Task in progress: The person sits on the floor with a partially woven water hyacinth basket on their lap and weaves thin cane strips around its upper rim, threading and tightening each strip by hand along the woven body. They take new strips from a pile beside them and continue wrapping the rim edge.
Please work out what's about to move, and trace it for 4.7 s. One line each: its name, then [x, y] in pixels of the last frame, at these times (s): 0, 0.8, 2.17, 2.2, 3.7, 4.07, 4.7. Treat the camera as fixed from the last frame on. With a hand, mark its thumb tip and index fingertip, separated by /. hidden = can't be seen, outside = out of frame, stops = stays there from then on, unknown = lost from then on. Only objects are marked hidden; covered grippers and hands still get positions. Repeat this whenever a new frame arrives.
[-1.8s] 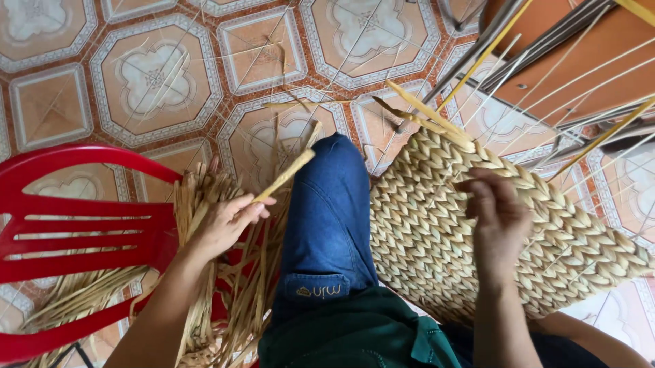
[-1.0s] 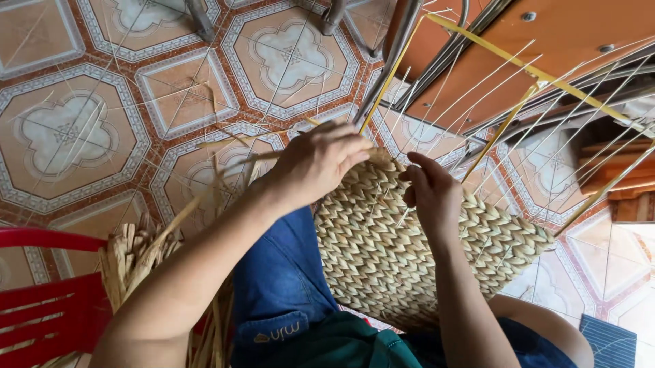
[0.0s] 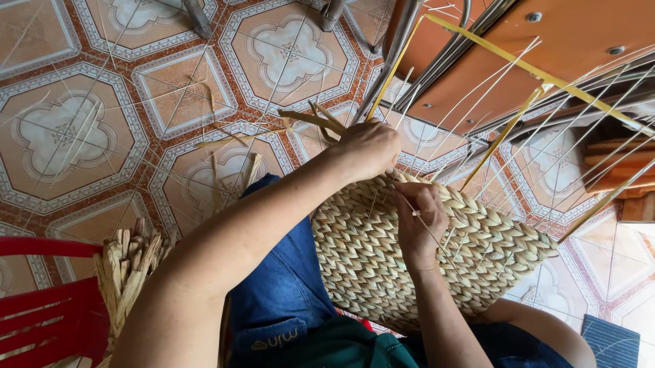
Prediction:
dried water hyacinth strip with brown tail: [312, 121] [309, 147] [315, 132] [319, 135] [352, 163] [338, 162] [350, 146]
left hand: [389, 166]/[384, 165] [368, 154]/[376, 145] [364, 165]/[366, 142] [363, 166]/[370, 143] [376, 117]/[368, 101] [342, 146]/[331, 149] [354, 145]/[350, 136]
right hand: [395, 192]/[401, 188] [418, 153]/[414, 158] [391, 149]/[394, 146] [393, 150]/[395, 145] [374, 150]/[371, 145] [376, 147]/[379, 145] [351, 158]/[358, 143]

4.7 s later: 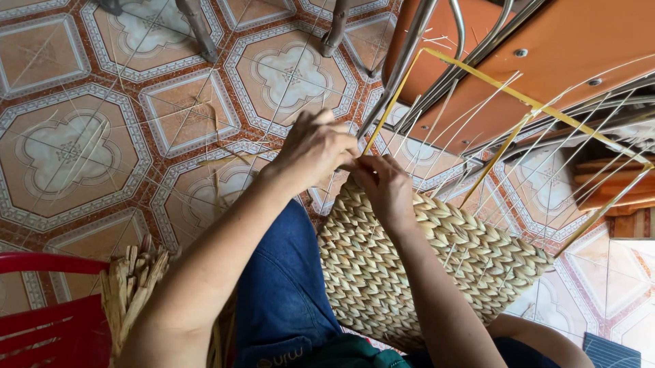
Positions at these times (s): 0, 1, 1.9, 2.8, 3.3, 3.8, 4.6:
dried water hyacinth strip with brown tail: [353, 164] [340, 155] [311, 157] [367, 154] [401, 139] [363, 221] [340, 277]
left hand: [357, 163]/[353, 154] [339, 141]/[346, 148] [350, 164]/[351, 156] [364, 161]/[368, 159] [352, 152]/[356, 157] [366, 163]/[375, 161] [374, 157]/[375, 160]
right hand: [354, 174]/[361, 160] [375, 146]/[374, 140] [338, 143]/[346, 136] [383, 153]/[390, 140] [402, 161]/[394, 151] [372, 284]/[362, 275] [375, 178]/[377, 171]

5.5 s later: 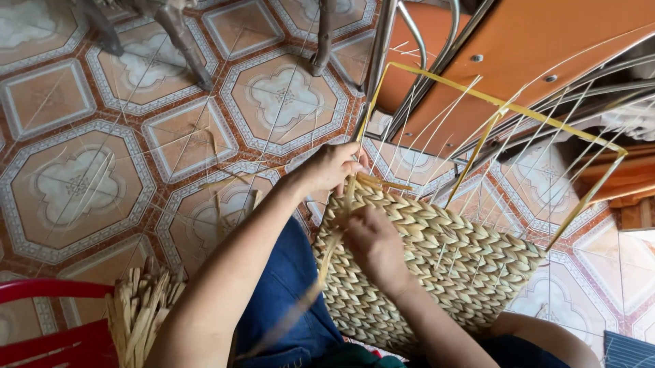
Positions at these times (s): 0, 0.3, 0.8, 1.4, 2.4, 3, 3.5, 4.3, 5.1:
dried water hyacinth strip with brown tail: [322, 271] [445, 244] [412, 188] [482, 205] [495, 225] [483, 262] [484, 261] [473, 268] [393, 236]
left hand: [361, 164]/[363, 165] [361, 179]/[368, 177] [360, 171]/[364, 168] [375, 172]/[376, 175] [377, 177]/[375, 174] [374, 176]/[382, 179] [355, 150]/[363, 148] [350, 168]/[354, 171] [206, 289]/[207, 293]
right hand: [347, 228]/[342, 215] [414, 200]/[407, 194] [382, 169]/[379, 164] [427, 208]/[434, 202] [396, 182]/[399, 171] [392, 184]/[398, 177] [397, 193]/[400, 192] [406, 196]/[406, 194] [386, 330]/[379, 320]

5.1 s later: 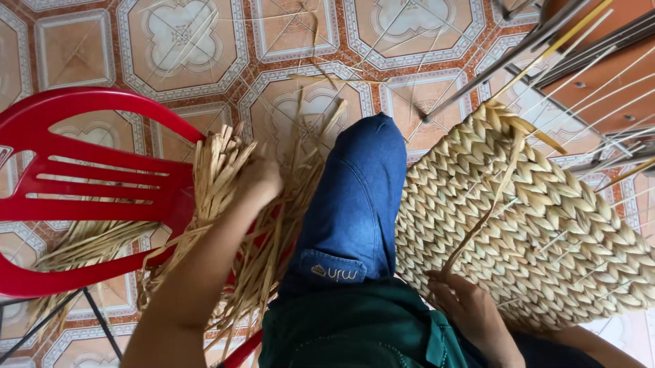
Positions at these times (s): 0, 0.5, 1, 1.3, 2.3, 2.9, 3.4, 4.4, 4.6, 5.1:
woven water hyacinth basket with yellow wire frame: [517, 194] [517, 194] [517, 194] [531, 197] [534, 191] [532, 194] [524, 200] [532, 192] [527, 191] [523, 195]
dried water hyacinth strip with brown tail: [493, 204] [478, 225] [478, 225] [478, 225] [478, 225] [567, 162] [617, 195] outside outside outside
pale greenish water hyacinth strip: hidden [359, 124] [492, 206] [535, 218] outside outside [616, 286] [619, 332] [629, 305] outside
left hand: [277, 177]/[276, 181] [327, 144]/[326, 135] [483, 197]/[492, 186] [527, 139]/[525, 127] [521, 127]/[525, 121] [535, 144]/[535, 141] [534, 132]/[531, 137] [560, 124]/[558, 118] [554, 136]/[552, 132] [546, 144]/[539, 135]
right hand: [442, 290]/[436, 278] [536, 248]/[535, 227] [642, 235]/[641, 231] outside [523, 132]/[533, 131] [594, 163]/[587, 158] [602, 128]/[595, 123] [548, 179]/[565, 172] [537, 162]/[549, 161] [572, 162]/[576, 149]

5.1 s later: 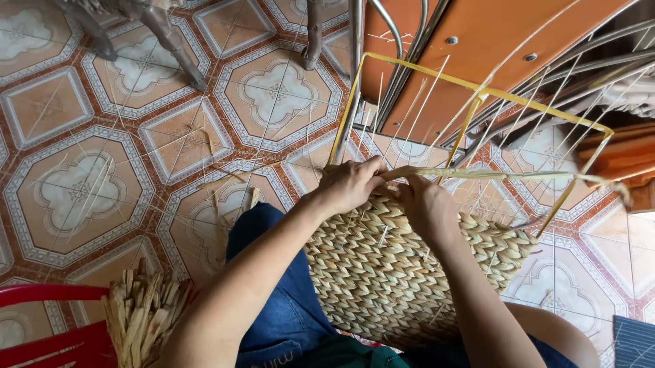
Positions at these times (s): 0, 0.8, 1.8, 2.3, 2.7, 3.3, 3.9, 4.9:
woven water hyacinth basket with yellow wire frame: [411, 210] [410, 210] [415, 213] [414, 208] [416, 211] [408, 206] [418, 218] [420, 222]
dried water hyacinth strip with brown tail: [517, 227] [416, 252] [430, 176] [479, 159] [429, 194] [454, 214] [462, 231] [521, 247]
pale greenish water hyacinth strip: [496, 175] [502, 241] [499, 244] [495, 269] [463, 260] [449, 239] stops
left hand: [382, 178]/[376, 172] [395, 175]/[393, 181] [395, 181]/[392, 182] [395, 180]/[395, 178] [401, 190]/[407, 189] [218, 195]/[224, 186] [219, 318]/[217, 308] [389, 350]/[390, 340]
right hand: [405, 184]/[403, 173] [420, 206]/[432, 204] [418, 207]/[415, 195] [458, 169]/[451, 173] [439, 198]/[443, 180] [467, 223]/[474, 222] [480, 253]/[485, 251] [447, 214]/[425, 208]

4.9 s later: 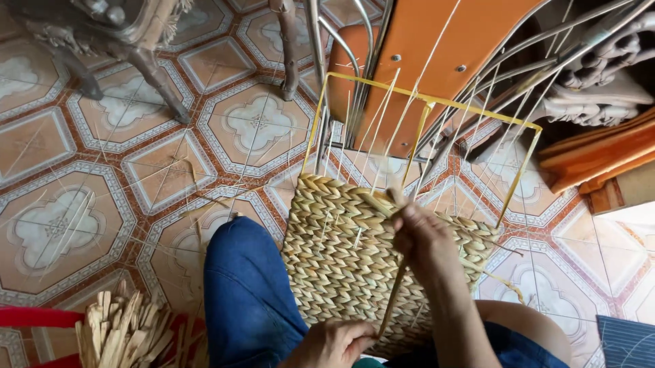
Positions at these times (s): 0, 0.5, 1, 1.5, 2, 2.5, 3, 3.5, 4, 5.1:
pale greenish water hyacinth strip: [461, 261] [461, 261] [438, 244] [450, 257] [447, 263] [465, 178] [473, 163] [492, 249] [480, 227] [480, 232]
long tan water hyacinth strip: [396, 281] [444, 272] [446, 248] [448, 225] [454, 227] [460, 225] [396, 216] [423, 247] [480, 239] [448, 122]
left hand: [370, 344]/[371, 334] [345, 351]/[345, 348] [369, 192]/[366, 188] [362, 196]/[360, 191] [371, 186]/[367, 179] [376, 191]/[372, 193] [377, 191]/[378, 192] [378, 182]/[377, 181] [388, 190]/[389, 187] [378, 194]/[393, 189]
right hand: [410, 207]/[392, 205] [544, 168]/[526, 163] unknown

